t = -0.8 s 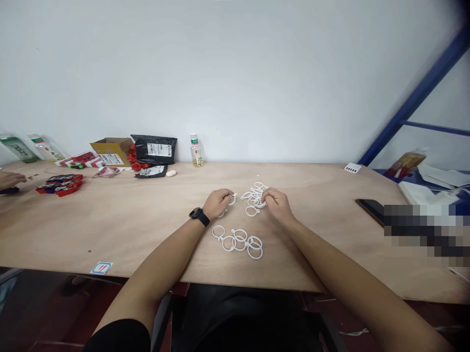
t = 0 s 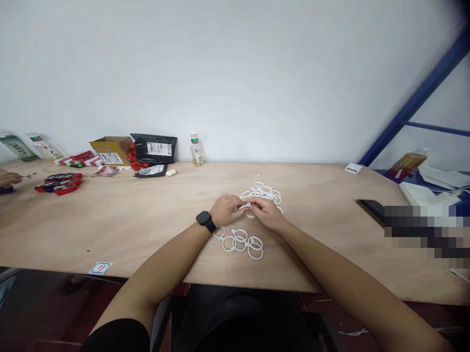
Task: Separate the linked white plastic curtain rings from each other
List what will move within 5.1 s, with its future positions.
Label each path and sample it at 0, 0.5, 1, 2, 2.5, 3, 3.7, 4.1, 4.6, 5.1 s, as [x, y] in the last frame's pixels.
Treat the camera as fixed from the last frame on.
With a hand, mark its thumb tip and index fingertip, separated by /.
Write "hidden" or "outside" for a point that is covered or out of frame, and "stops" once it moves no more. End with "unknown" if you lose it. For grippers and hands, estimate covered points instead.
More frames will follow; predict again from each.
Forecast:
white plastic curtain ring: [245, 206] [261, 203] hidden hidden hidden hidden hidden hidden hidden hidden
white plastic curtain ring: hidden [220, 211] [232, 206] [246, 207] [262, 203] hidden hidden hidden hidden hidden
white plastic curtain ring: [255, 251] [255, 251] [255, 251] [255, 251] [256, 251] [250, 212] [252, 209] [252, 211] [251, 208] [248, 206]
white plastic curtain ring: [255, 243] [255, 243] [255, 243] [255, 243] [256, 242] [247, 234] stops
left hand: [249, 209]/[247, 208] [225, 198]/[224, 198] [230, 203]/[230, 203] [250, 207]/[249, 205] [267, 259]/[264, 244] [255, 225]/[252, 214] [257, 219]/[257, 204] [250, 206]/[251, 204] [249, 203]/[249, 200] [246, 205]/[250, 202]
right hand: [250, 206]/[243, 203] [263, 199]/[256, 197] [254, 200]/[250, 194] [254, 206]/[249, 203] [266, 199]/[258, 199] [262, 195]/[257, 190] [248, 209]/[249, 208] stops

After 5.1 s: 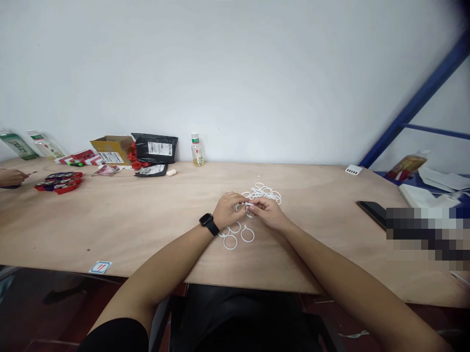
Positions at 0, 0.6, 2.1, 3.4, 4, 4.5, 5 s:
white plastic curtain ring: [248, 235] [248, 235] [245, 219] hidden hidden hidden hidden
white plastic curtain ring: [235, 227] [235, 227] [235, 227] [236, 227] [248, 207] [244, 208] [256, 205]
left hand: [246, 206]/[250, 203] [241, 205]/[248, 195] [244, 215]/[244, 217] [238, 197]/[239, 197] [243, 207]/[247, 207] [238, 205]/[243, 205] [234, 192]/[235, 184]
right hand: [248, 207]/[247, 206] [252, 203]/[248, 202] [248, 216]/[246, 214] [237, 222]/[232, 220] [251, 204]/[251, 205] [246, 209]/[246, 208] [251, 205]/[247, 201]

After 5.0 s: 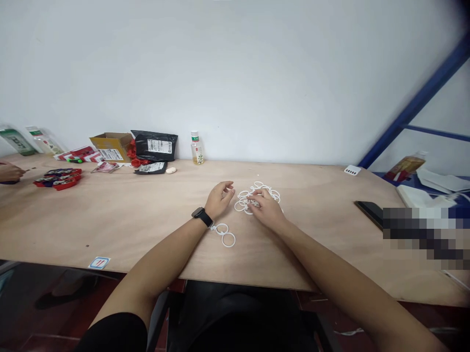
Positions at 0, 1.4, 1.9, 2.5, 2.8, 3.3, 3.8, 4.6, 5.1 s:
white plastic curtain ring: hidden [239, 208] [244, 206] [240, 206] [248, 199] hidden hidden hidden hidden
white plastic curtain ring: [228, 240] [238, 232] [240, 228] [240, 228] [240, 228] [240, 228] [246, 205] [248, 205] [262, 191]
white plastic curtain ring: [222, 229] [239, 218] stops
left hand: [234, 191]/[234, 183] [239, 196]/[242, 200] [240, 202]/[245, 200] [237, 204]/[241, 206] [238, 201]/[243, 194] [236, 201]/[243, 201] [244, 206]/[243, 210] [245, 204]/[244, 209] [233, 212]/[238, 212]
right hand: [250, 203]/[246, 200] [241, 208]/[240, 213] [245, 203]/[243, 207] [242, 206]/[241, 212] [252, 196]/[250, 194] [240, 227]/[235, 223] [247, 204]/[244, 199] [251, 205]/[245, 206] [266, 192]/[260, 181]

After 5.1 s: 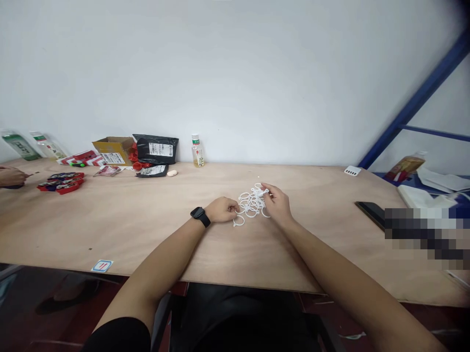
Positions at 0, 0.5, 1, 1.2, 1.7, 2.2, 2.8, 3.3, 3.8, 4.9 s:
pile of white plastic rings: [256, 199] [256, 199] [256, 199] [256, 199] [256, 199] [256, 199] [256, 199] [256, 199] [256, 204] [246, 231]
white plastic curtain ring: [239, 221] [241, 217] [243, 215] [243, 215] [245, 208] [247, 210] [248, 210] [247, 206] hidden hidden
left hand: [234, 214]/[239, 214] [241, 214]/[238, 215] [240, 212]/[243, 212] [241, 213]/[243, 214] [245, 209]/[243, 211] [247, 212]/[243, 216] [247, 213]/[242, 217] [246, 210]/[240, 214] [250, 214]/[245, 198] [246, 206]/[250, 208]
right hand: [267, 194]/[261, 183] [245, 214]/[239, 212] [246, 219]/[240, 218] [248, 218]/[241, 217] [249, 209]/[243, 207] [251, 211]/[245, 211] [252, 209]/[245, 211] [253, 205]/[244, 202] [255, 188]/[255, 185] [242, 219]/[237, 214]

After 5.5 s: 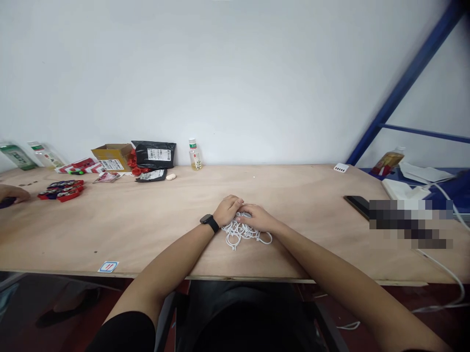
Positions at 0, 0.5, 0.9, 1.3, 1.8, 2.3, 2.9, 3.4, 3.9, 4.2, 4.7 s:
white plastic curtain ring: hidden hidden hidden hidden hidden [246, 201] [246, 200] [247, 201] [246, 202] [259, 191] [253, 193]
left hand: [241, 198]/[245, 204] [238, 196]/[245, 200] [238, 197]/[246, 202] [241, 199]/[249, 204] [246, 204]/[247, 202] [247, 208]/[248, 207] [248, 205]/[246, 203] [248, 205]/[248, 204] [245, 201]/[247, 198] [241, 207]/[241, 206] [242, 211]/[243, 211]
right hand: [236, 218]/[235, 214] [238, 213]/[236, 205] [254, 198]/[251, 200] [249, 198]/[245, 202] [255, 221]/[246, 221] [250, 206]/[246, 208] [249, 204]/[248, 203] [249, 204]/[248, 203] [252, 199]/[249, 200] [265, 193]/[261, 193] [253, 210]/[250, 210]

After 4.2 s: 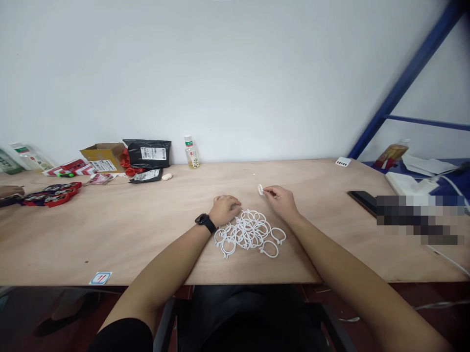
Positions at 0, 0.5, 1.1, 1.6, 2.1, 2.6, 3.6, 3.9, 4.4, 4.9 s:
white plastic curtain ring: hidden [248, 212] [249, 210] [248, 206] [248, 207] [248, 207] [249, 202] [257, 194] [264, 193] [264, 193]
right hand: [266, 191]/[262, 191] [254, 209]/[251, 209] [256, 208]/[254, 208] [251, 204]/[248, 204] [250, 203]/[246, 204] [251, 203]/[248, 204] [249, 201]/[248, 200] [260, 195]/[254, 190] [256, 204]/[249, 201] [248, 206]/[243, 203]

